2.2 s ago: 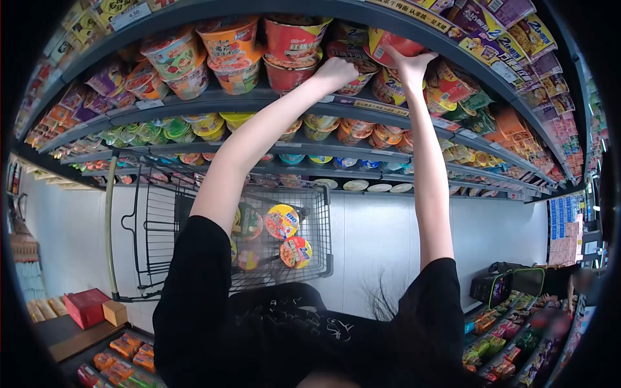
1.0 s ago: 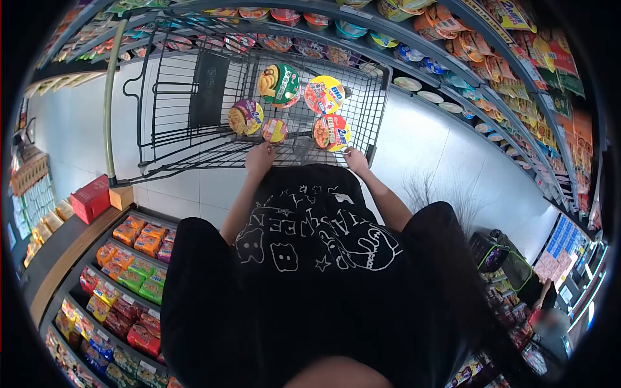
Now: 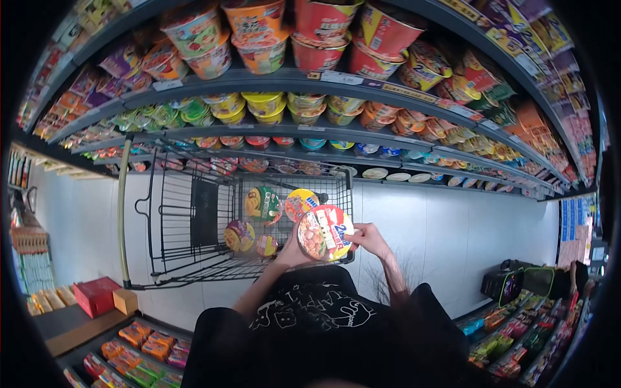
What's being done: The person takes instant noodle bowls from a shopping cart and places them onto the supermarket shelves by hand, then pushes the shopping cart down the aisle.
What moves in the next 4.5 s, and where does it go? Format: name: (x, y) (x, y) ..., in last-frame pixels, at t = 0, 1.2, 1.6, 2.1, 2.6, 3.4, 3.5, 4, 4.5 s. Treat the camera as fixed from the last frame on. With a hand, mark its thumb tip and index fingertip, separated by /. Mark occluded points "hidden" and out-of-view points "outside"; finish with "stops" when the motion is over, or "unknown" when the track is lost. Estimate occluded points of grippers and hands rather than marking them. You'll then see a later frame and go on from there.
red and yellow noodle bowl: (325, 233) (442, 52) (439, 47) (441, 48) (438, 49) hidden hidden hidden hidden
green noodle bowl: (262, 204) (262, 204) (262, 204) (262, 204) (262, 204) (262, 204) (257, 204) (274, 209) (286, 229)
left hand: (322, 260)/(305, 218) (289, 247)/(285, 225) (283, 243)/(281, 225) (282, 243)/(280, 226) (283, 241)/(281, 229) (275, 244)/(273, 241) (269, 227)/(269, 231) (272, 222)/(272, 226) (277, 241)/(275, 239)
right hand: (346, 241)/(346, 232) (444, 50)/(459, 48) (431, 36)/(443, 32) (458, 49)/(459, 40) (384, 16)/(386, 2) (314, 254)/(314, 250) (316, 246)/(315, 242) (318, 255)/(318, 251) (319, 255)/(319, 252)

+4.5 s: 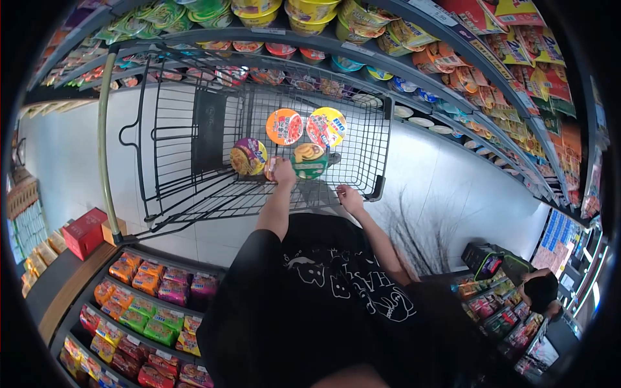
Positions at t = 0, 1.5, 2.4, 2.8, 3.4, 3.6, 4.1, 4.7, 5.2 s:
shopping cart: (260, 141) (169, 140) stops
big yellow noodle bowl: (326, 127) (325, 130) (292, 161) (130, 269) (66, 308) (62, 292) (48, 232) hidden hidden
left hand: (290, 168)/(288, 166) (299, 188)/(299, 187) (285, 186)/(271, 167) (161, 285)/(109, 266) (69, 316)/(65, 303) (62, 300)/(60, 280) (46, 231)/(47, 220) unknown
right hand: (339, 193)/(338, 190) (338, 141)/(344, 142) (311, 159)/(315, 159) (169, 249)/(172, 248) (78, 312)/(56, 296) (74, 298)/(49, 276) (56, 241)/(42, 209) unknown

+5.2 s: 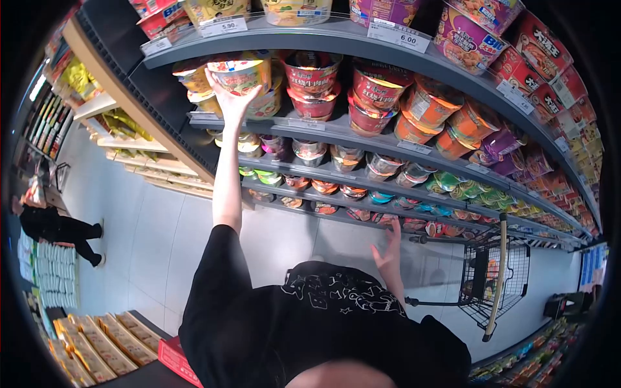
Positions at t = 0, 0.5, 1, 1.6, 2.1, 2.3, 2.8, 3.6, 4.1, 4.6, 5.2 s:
shopping cart: (495, 276) (495, 276) (507, 273) (507, 280) (494, 296) (487, 306) (460, 318) (446, 315) (449, 298) (458, 288) (463, 286)
big yellow noodle bowl: (239, 76) (250, 72) (251, 73) (251, 73) (251, 73) (251, 73) (251, 73) hidden hidden hidden hidden
left hand: (261, 87)/(206, 70) (270, 94)/(221, 81) (367, 275)/(363, 269) (474, 302)/(477, 284) (464, 325)/(459, 299) (459, 325)/(453, 304) (414, 341)/(410, 325) (394, 338)/(389, 327) (409, 324)/(404, 328) (425, 322)/(421, 324) (437, 319)/(431, 317)
right hand: (372, 247)/(396, 222) (437, 254)/(457, 237) (495, 282)/(497, 285) (484, 286)/(483, 286) (464, 293)/(463, 294) (461, 293)/(460, 292) (415, 306)/(418, 301) (398, 343)/(397, 340) (439, 323)/(439, 318) (445, 317)/(446, 315) (461, 313)/(461, 311)

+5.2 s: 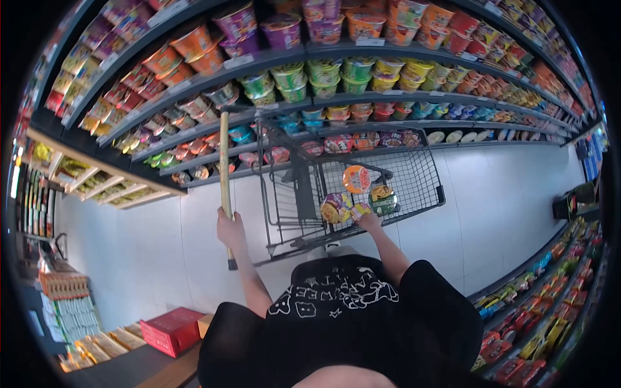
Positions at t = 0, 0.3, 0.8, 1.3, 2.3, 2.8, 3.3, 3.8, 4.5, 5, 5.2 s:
shopping cart: (335, 184) (338, 187) (340, 186) (340, 186) (340, 186) (349, 180) (359, 178) (356, 184) (347, 175) (344, 166) (344, 166)
orange noodle bowl: (356, 178) (356, 178) (362, 180) (355, 185) (406, 128) (371, 3) (366, 3) hidden hidden (368, 4) (368, 4)
purple and yellow noodle bowl: (337, 208) (337, 208) (337, 208) (337, 208) (337, 208) (337, 208) (337, 208) (337, 208) (334, 210) (336, 197) (337, 185)
left hand: (235, 214)/(222, 210) (263, 201)/(243, 194) (376, 222)/(373, 221) (371, 223)/(369, 223) (417, 146)/(388, 113) (389, 18)/outside (381, 12)/outside (371, 129)/(360, 118) (332, 217)/(328, 216) (336, 198)/(337, 204) (337, 187)/(336, 191)
right hand: (356, 221)/(362, 220) (362, 221)/(366, 218) (371, 175)/(376, 169) (365, 181)/(369, 179) (432, 146)/(422, 148) (418, 202)/(418, 202) (418, 202)/(418, 201) (419, 201)/(418, 200) (415, 197)/(414, 197) (391, 205)/(388, 201) (382, 195)/(382, 179)

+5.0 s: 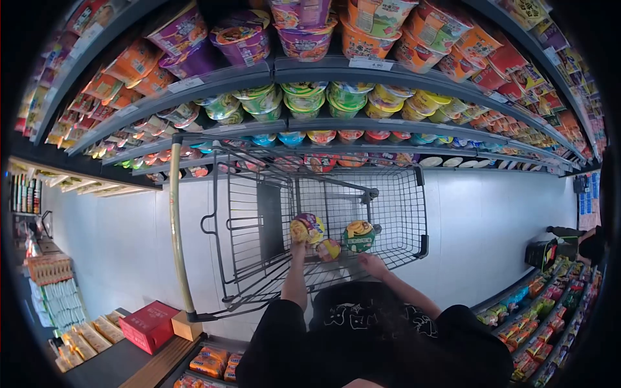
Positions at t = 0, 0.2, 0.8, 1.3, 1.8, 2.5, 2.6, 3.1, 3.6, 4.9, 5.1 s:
purple and yellow noodle bowl: (308, 229) (308, 224) (310, 219) (214, 16) (226, 13) hidden hidden hidden (239, 9) hidden hidden
green noodle bowl: (359, 236) (359, 236) (359, 236) (359, 236) (359, 236) (358, 233) (358, 233) (357, 232) (340, 244) (322, 255) (340, 258)
left hand: (305, 237)/(306, 242) (305, 234)/(303, 237) (318, 262)/(276, 212) (240, 30)/(172, 17) (254, 12)/(185, 8) (321, 274)/(317, 263) (317, 276)/(312, 266) (316, 275)/(312, 268) (315, 253)/(311, 250) (320, 258)/(323, 259) (339, 262)/(336, 262)
right hand: (362, 262)/(360, 255) (353, 254)/(356, 235) (321, 257)/(345, 208) (358, 238)/(373, 208) (377, 246)/(387, 227) (369, 238)/(376, 230) (364, 237)/(370, 232) (364, 235)/(365, 237) (353, 246)/(354, 248) (370, 272)/(372, 273) (377, 274)/(380, 273)

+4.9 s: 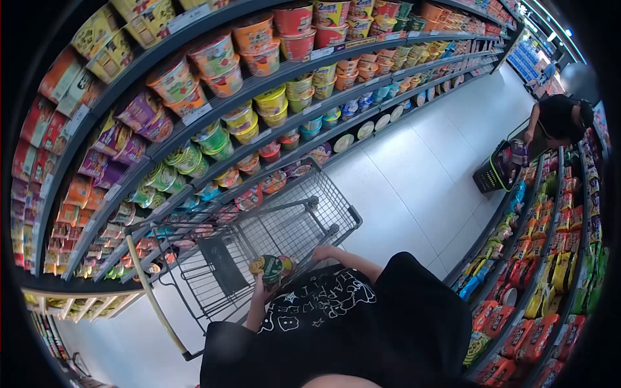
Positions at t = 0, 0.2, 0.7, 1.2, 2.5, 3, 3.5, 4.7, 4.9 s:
shopping cart: (252, 252) (259, 247) (275, 233) (275, 233) (296, 235) (299, 224) (319, 223) (332, 208) (344, 207)
green noodle bowl: (268, 269) (285, 265) (313, 226) (371, 167) (421, 11) stops
small red and yellow noodle cup: (286, 265) (286, 265) (286, 265) (286, 265) (286, 265) (286, 265) (350, 207) (337, 227) (360, 220)
left hand: (263, 271)/(271, 272) (281, 268)/(284, 269) (306, 237)/(312, 236) (343, 201)/(353, 203) (398, 175)/(394, 178) (384, 177)/(380, 177) (358, 207)/(335, 202) (342, 232)/(319, 246) (363, 228)/(343, 230)
right hand: (313, 262)/(318, 262) (322, 260)/(327, 259) (343, 230)/(339, 216) (376, 190)/(383, 157) (416, 15)/(430, 12) (410, 172)/(401, 167) (411, 175)/(407, 173) (418, 190)/(416, 183) (429, 181)/(424, 174)

